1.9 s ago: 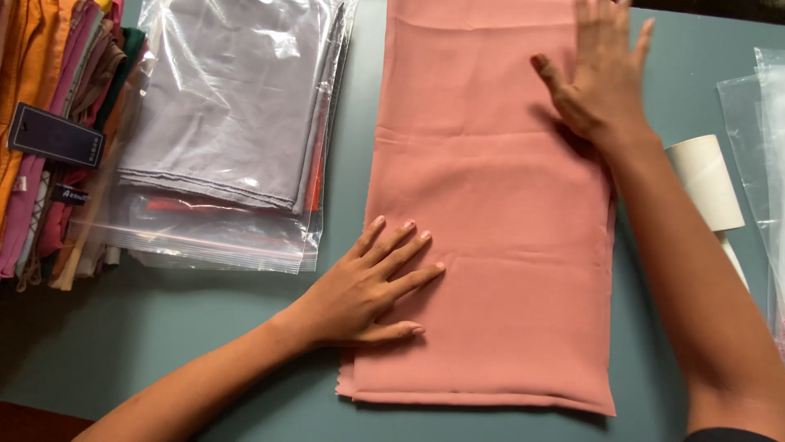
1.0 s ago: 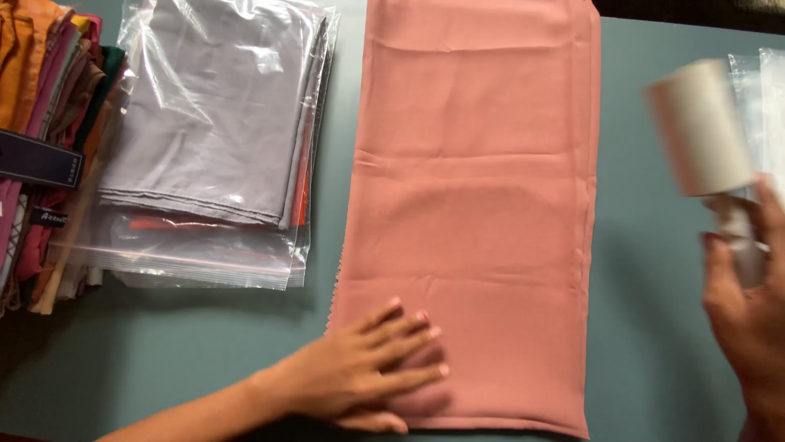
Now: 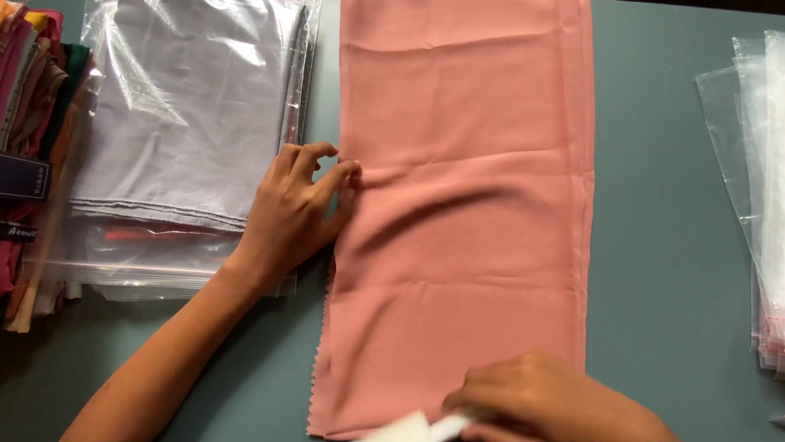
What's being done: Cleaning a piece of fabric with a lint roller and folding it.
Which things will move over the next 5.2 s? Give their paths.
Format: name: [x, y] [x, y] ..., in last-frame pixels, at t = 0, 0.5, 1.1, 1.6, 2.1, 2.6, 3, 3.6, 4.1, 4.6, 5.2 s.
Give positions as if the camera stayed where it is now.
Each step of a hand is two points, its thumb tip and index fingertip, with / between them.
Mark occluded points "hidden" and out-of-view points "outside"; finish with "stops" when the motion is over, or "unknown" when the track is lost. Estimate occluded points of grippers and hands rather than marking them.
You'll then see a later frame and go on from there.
white lint roller: [411, 431] [529, 144] [325, 23] [424, 58] [407, 182] [370, 313] [404, 358] [423, 375] [390, 344] [398, 335] [402, 405]
left hand: [345, 181]/[352, 168] [448, 385]/[469, 364] [457, 410]/[491, 388] [365, 281]/[365, 290] [342, 148]/[342, 145] [343, 152]/[357, 146] [346, 155]/[355, 144] [364, 176]/[354, 141] stops
right hand: [470, 417]/[450, 406] [576, 177]/[589, 180] [366, 44]/[376, 23] [491, 106]/[479, 77] [470, 226]/[456, 203] [444, 344]/[421, 319] [471, 380]/[464, 365] [482, 373]/[489, 356] [462, 365]/[458, 347] [470, 357]/[462, 342] [461, 393]/[467, 373]

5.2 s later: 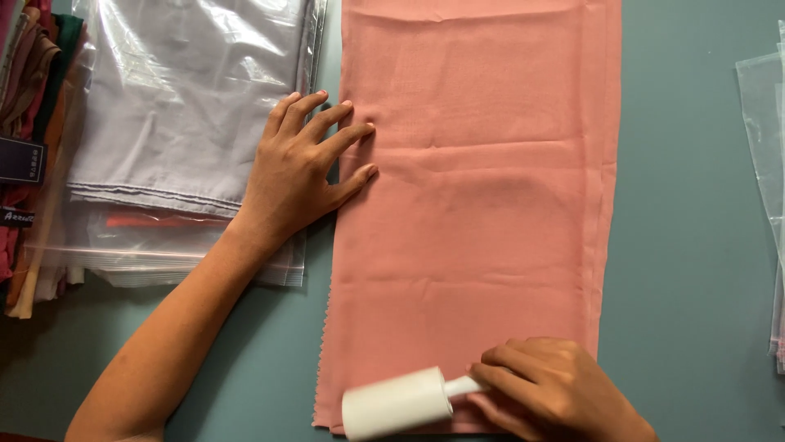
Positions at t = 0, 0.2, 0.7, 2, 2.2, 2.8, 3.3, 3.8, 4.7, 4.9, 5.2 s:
white lint roller: [407, 400] [437, 306] [438, 349] [591, 404] [587, 386] [582, 276] [601, 236] [675, 201] [635, 207] [613, 230] [577, 270]
left hand: [375, 162]/[366, 128] [375, 163]/[366, 127] [376, 163]/[366, 127] [456, 315]/[474, 247] [466, 332]/[478, 269] [461, 402]/[500, 328] [461, 400]/[500, 333] [459, 397]/[500, 331] [465, 434]/[513, 363] [463, 437]/[513, 380] outside/[495, 422]
right hand: [468, 392]/[475, 371] [508, 336]/[508, 320] [514, 352]/[504, 342] [615, 331]/[635, 340] [676, 321]/[646, 337] [653, 287]/[657, 301] [658, 278]/[663, 271] [709, 268]/[717, 251] [695, 236]/[686, 272] [687, 236]/[690, 285] [653, 255]/[672, 297]

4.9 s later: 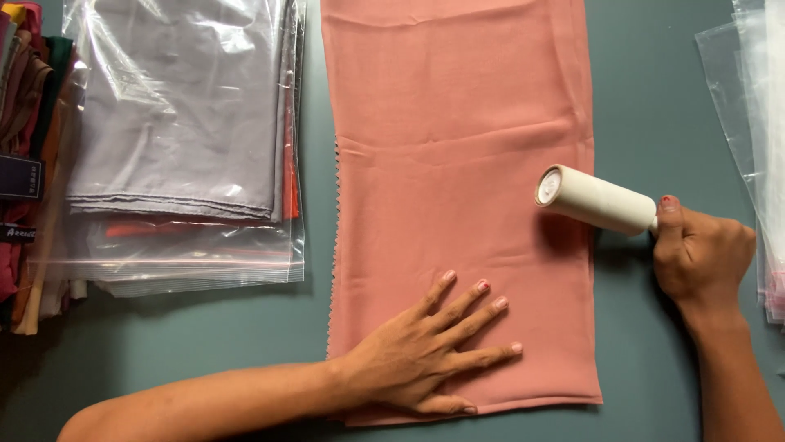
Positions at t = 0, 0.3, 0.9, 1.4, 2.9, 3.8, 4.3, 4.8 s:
white lint roller: [602, 204] [572, 245] [596, 167] [505, 144] outside outside outside [422, 6]
left hand: [477, 411]/[520, 350] outside/[507, 393] [453, 430]/[504, 411] [450, 430]/[502, 413] [472, 399]/[480, 392] [432, 336]/[418, 251] stops
right hand: [672, 202]/[681, 250] [643, 223]/[665, 261] [674, 154]/[681, 201] [579, 112]/[597, 141] outside outside outside outside/[513, 13]

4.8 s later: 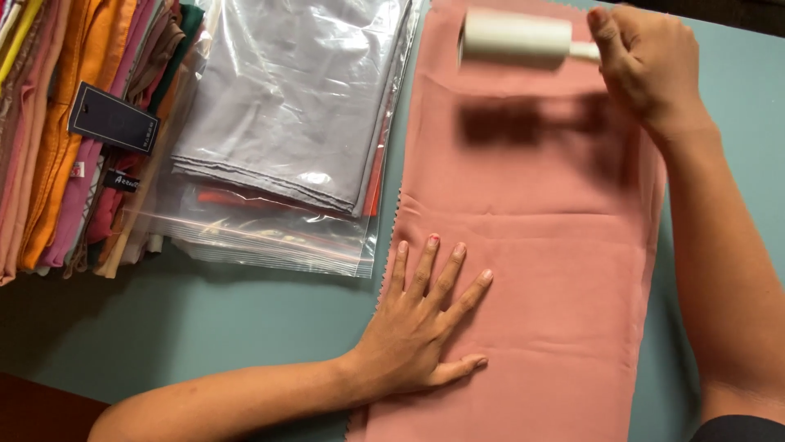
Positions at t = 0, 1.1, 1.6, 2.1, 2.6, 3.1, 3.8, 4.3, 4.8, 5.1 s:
white lint roller: [526, 41] [488, 224] [427, 387] outside [462, 373] [464, 367] [481, 327] [463, 347] stops
left hand: [486, 362]/[490, 275] [434, 255]/[445, 239] [413, 229]/[413, 210] [417, 231]/[415, 209] [412, 240]/[423, 227] [420, 265]/[437, 259] [434, 378]/[418, 351] outside outside outside
right hand: [590, 16]/[616, 62] [542, 288]/[536, 251] [502, 428]/[485, 396] outside/[498, 440] [547, 400]/[530, 377] [548, 394]/[531, 371] [544, 344]/[556, 324] [527, 357]/[549, 344] stops

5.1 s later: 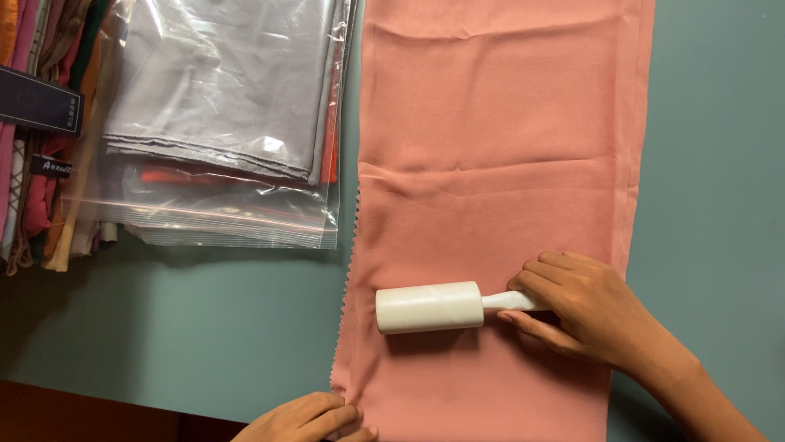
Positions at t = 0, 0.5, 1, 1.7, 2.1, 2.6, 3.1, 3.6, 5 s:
white lint roller: [440, 306] [439, 306] [436, 313] [404, 223] [369, 337] [414, 303] [416, 330] [432, 328] [594, 279]
left hand: [349, 422]/[372, 425] outside/[342, 425] [336, 430]/[321, 405] [370, 151]/[381, 147] [382, 167]/[375, 144] [388, 174]/[383, 149] [385, 172]/[381, 149] [385, 170]/[381, 147] [444, 259]/[433, 193]
right hand: [503, 312]/[525, 301] [502, 312]/[524, 301] [501, 317]/[522, 306] [479, 275]/[457, 230] [449, 364]/[425, 330] [492, 348]/[472, 308] [497, 366]/[489, 336] [512, 361]/[513, 336] [694, 277]/[676, 297]

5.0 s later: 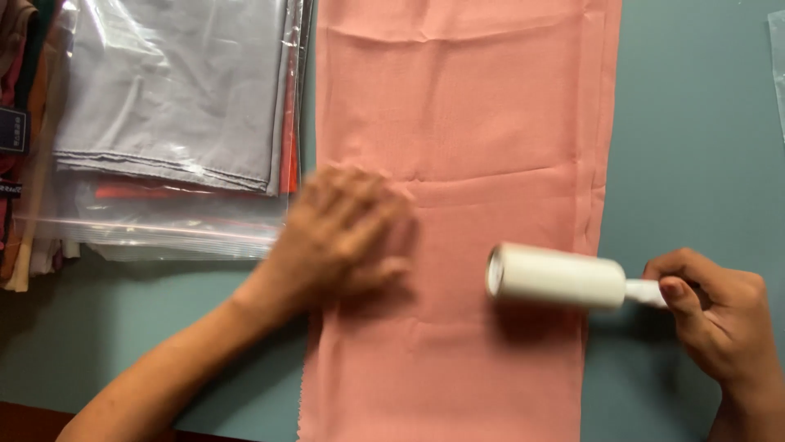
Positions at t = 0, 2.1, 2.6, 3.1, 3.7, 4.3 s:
white lint roller: [570, 279] outside outside outside outside [558, 0]
left hand: [411, 267]/[399, 199] [403, 356]/[447, 249] [400, 355]/[444, 249] [399, 357]/[443, 251] [427, 294]/[453, 189] [411, 95]/[376, 2]
right hand: [667, 277]/[652, 296] outside unknown

